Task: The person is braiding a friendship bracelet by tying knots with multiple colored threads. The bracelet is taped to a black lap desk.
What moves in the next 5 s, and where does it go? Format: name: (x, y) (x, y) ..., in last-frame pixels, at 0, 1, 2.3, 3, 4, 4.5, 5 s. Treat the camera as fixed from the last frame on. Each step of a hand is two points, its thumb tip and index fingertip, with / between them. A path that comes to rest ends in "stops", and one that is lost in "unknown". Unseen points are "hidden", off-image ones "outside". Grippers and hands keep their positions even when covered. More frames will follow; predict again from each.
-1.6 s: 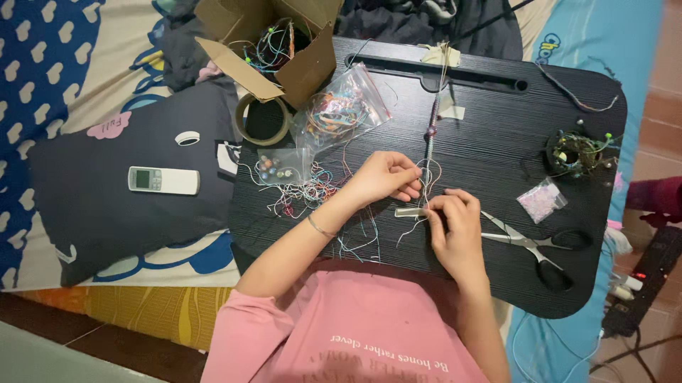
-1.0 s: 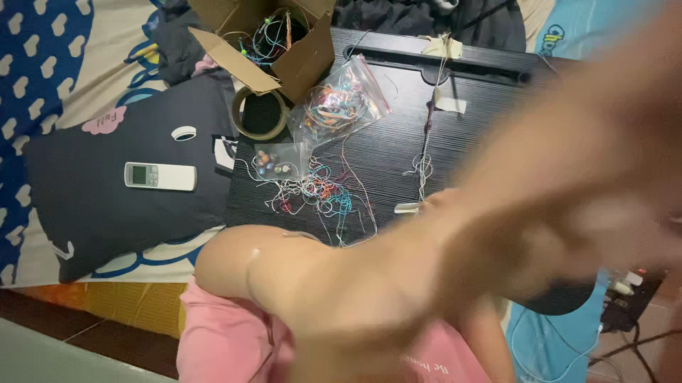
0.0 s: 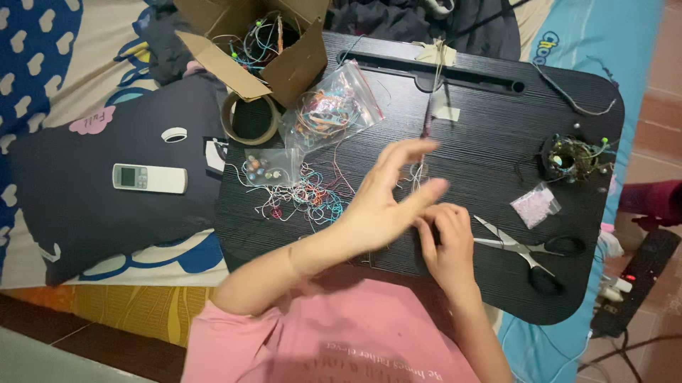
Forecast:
braided thread bracelet with a pink bead: (424, 135) (425, 137) (416, 137) (411, 132) (433, 135) (437, 91) (437, 92)
straight strip of masking tape: (445, 113) (445, 113) (438, 110) hidden (492, 102) (430, 111) (431, 110)
left hand: (438, 186)/(441, 149) (398, 245)/(397, 238) (416, 156)/(418, 158) (403, 148)/(403, 151) (427, 162)/(429, 166) (421, 189)/(421, 198) (427, 203)/(425, 210)
right hand: (421, 222)/(423, 222) (463, 164)/(468, 150) (434, 122)/(444, 104) (427, 111)/(431, 102) (495, 99)/(501, 97) (419, 122)/(423, 118) (402, 145)/(415, 114)

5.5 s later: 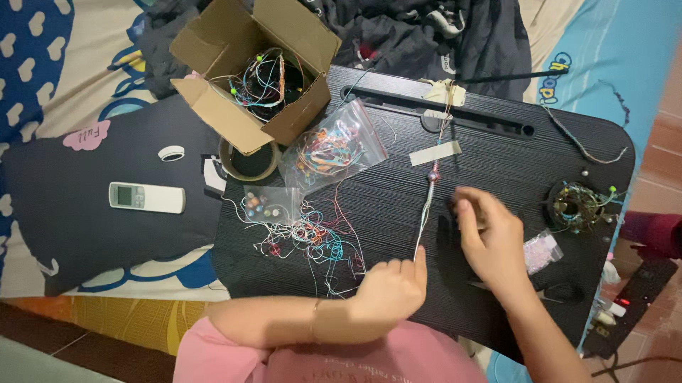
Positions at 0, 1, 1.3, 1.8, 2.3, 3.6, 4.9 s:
left hand: (411, 275)/(422, 250) (424, 221)/(427, 211) (425, 220)/(427, 215) (424, 215)/(425, 212) (422, 217)/(422, 213) (372, 222)/(368, 228) (402, 251)/(433, 226)
right hand: (458, 205)/(450, 194) (423, 242)/(419, 238) (435, 219)/(434, 213) (443, 210)/(439, 208) (444, 211)/(444, 209) (446, 274)/(441, 280) (436, 253)/(443, 248)

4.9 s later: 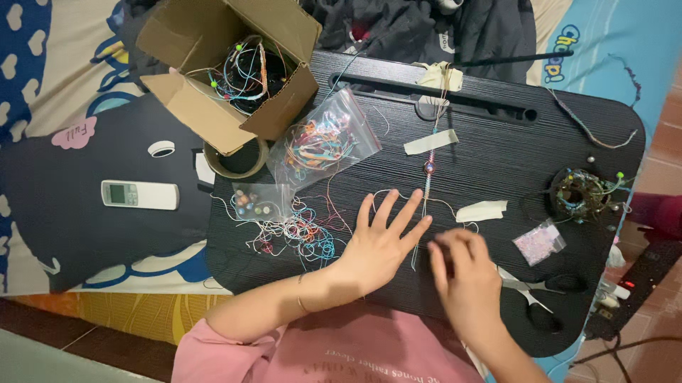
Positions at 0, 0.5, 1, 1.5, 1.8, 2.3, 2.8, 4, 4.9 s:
left hand: (398, 244)/(429, 218) (405, 242)/(427, 219) (405, 199)/(413, 189) (400, 197)/(410, 199) (401, 203)/(411, 193) (418, 212)/(424, 208) (420, 216)/(428, 200) (426, 252)/(427, 224) (400, 226)/(401, 230)
right hand: (432, 247)/(439, 242) (442, 197)/(442, 195) (442, 196)/(443, 195) (448, 194)/(447, 194) (444, 203)/(444, 197) (423, 231)/(430, 235) (426, 231)/(431, 238) (416, 276)/(419, 260) (406, 258)/(413, 244)

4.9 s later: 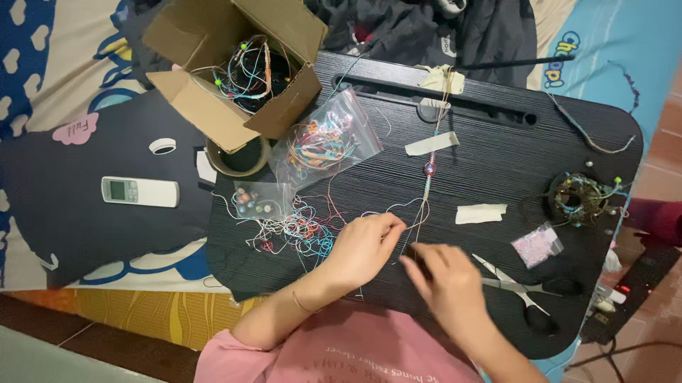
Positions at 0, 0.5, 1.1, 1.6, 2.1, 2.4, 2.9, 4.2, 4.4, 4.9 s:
torn wider strip of masking tape: (481, 214) (481, 214) (481, 214) (481, 214) (463, 231) (417, 243) (407, 248) (414, 247) stops
left hand: (401, 227)/(402, 230) (405, 228)/(403, 229) (416, 237)/(399, 227) (419, 244)/(395, 220) (418, 250)/(390, 210) (414, 261)/(394, 211) (411, 262)/(396, 210) (397, 203)/(387, 188) (399, 197)/(390, 195) (406, 207)/(413, 200)
right hand: (407, 259)/(414, 245) (403, 274)/(406, 267) (409, 266)/(409, 258) (490, 215)/(486, 196) (479, 237)/(478, 235) (425, 245)/(430, 245) (411, 248)/(422, 250) (417, 217)/(421, 218) stops

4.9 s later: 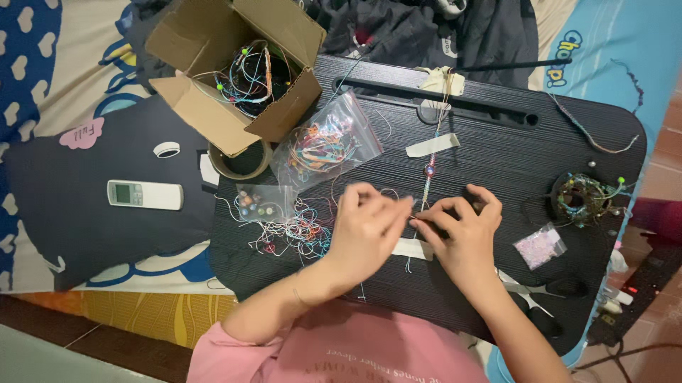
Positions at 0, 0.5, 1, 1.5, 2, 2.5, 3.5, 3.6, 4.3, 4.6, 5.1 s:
left hand: (405, 210)/(412, 203) (394, 232)/(406, 221) (411, 257)/(407, 227) (411, 261)/(410, 224) (407, 263)/(411, 226) (411, 262)/(411, 226) (414, 217)/(413, 214) (416, 214)/(414, 213) (410, 212)/(416, 208) (402, 230)/(412, 216) (404, 233)/(415, 216)

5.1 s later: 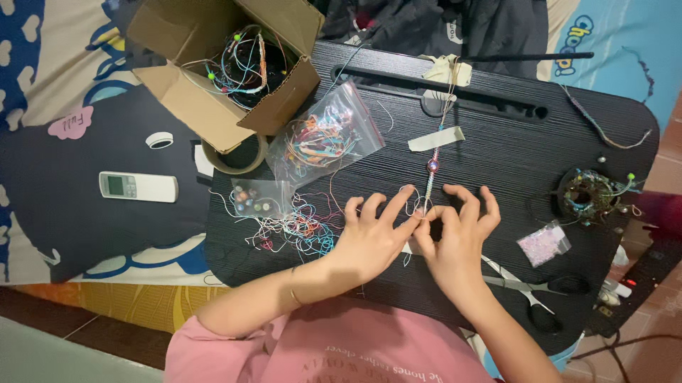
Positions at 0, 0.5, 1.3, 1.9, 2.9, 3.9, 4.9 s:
left hand: (405, 229)/(417, 212) (416, 223)/(422, 208) (397, 212)/(403, 197) (377, 204)/(370, 185) (334, 190)/(326, 201) (412, 191)/(401, 192) (411, 192)/(402, 191)
right hand: (428, 219)/(433, 218) (430, 215)/(433, 217) (440, 212)/(443, 212) (512, 212)/(502, 206) (572, 209)/(568, 188) (454, 194)/(452, 193) (450, 208)/(452, 201)

